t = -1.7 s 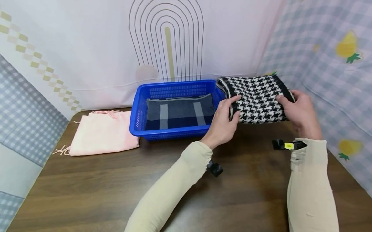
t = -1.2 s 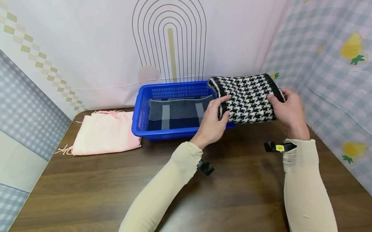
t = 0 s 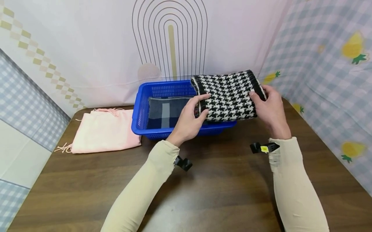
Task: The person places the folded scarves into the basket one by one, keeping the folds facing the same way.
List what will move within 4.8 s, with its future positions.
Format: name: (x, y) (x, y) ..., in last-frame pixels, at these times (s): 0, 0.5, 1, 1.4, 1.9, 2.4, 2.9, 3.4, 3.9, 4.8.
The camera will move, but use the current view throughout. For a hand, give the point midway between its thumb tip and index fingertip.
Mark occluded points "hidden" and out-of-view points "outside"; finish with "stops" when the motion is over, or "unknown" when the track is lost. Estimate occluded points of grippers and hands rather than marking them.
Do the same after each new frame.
black and white houndstooth scarf: (228, 96) (219, 94) (209, 94) (202, 95) (196, 97) (199, 95) (194, 99) (192, 102) (190, 105) (190, 108)
left hand: (210, 103) (201, 101) (192, 101) (186, 102) (180, 104) (180, 104) (176, 106) (174, 108) (172, 110) (170, 111)
right hand: (254, 88) (245, 87) (235, 86) (229, 87) (224, 89) (224, 89) (218, 92) (214, 95) (212, 99) (213, 103)

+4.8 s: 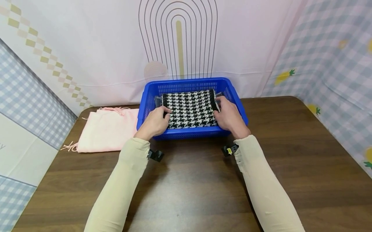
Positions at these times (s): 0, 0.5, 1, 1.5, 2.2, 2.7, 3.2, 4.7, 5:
left hand: (171, 112) (176, 111) (174, 115) (170, 112) (148, 104) (128, 104) (119, 108) (98, 122) (97, 124)
right hand: (216, 103) (210, 106) (211, 116) (214, 109) (196, 106) (171, 118) (151, 125) (124, 145) (127, 139)

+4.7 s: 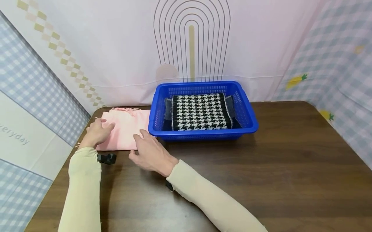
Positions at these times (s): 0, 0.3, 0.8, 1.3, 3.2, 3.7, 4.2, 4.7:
pink fringed scarf: (124, 130) (124, 130) (124, 129) (123, 130) (114, 128) (109, 125) (109, 121) (109, 119)
left hand: (111, 121) (109, 123) (106, 124) (103, 131) (93, 119) (87, 116) (86, 110) (87, 107)
right hand: (135, 144) (138, 138) (141, 139) (144, 137) (138, 134) (134, 119) (133, 119) (137, 118)

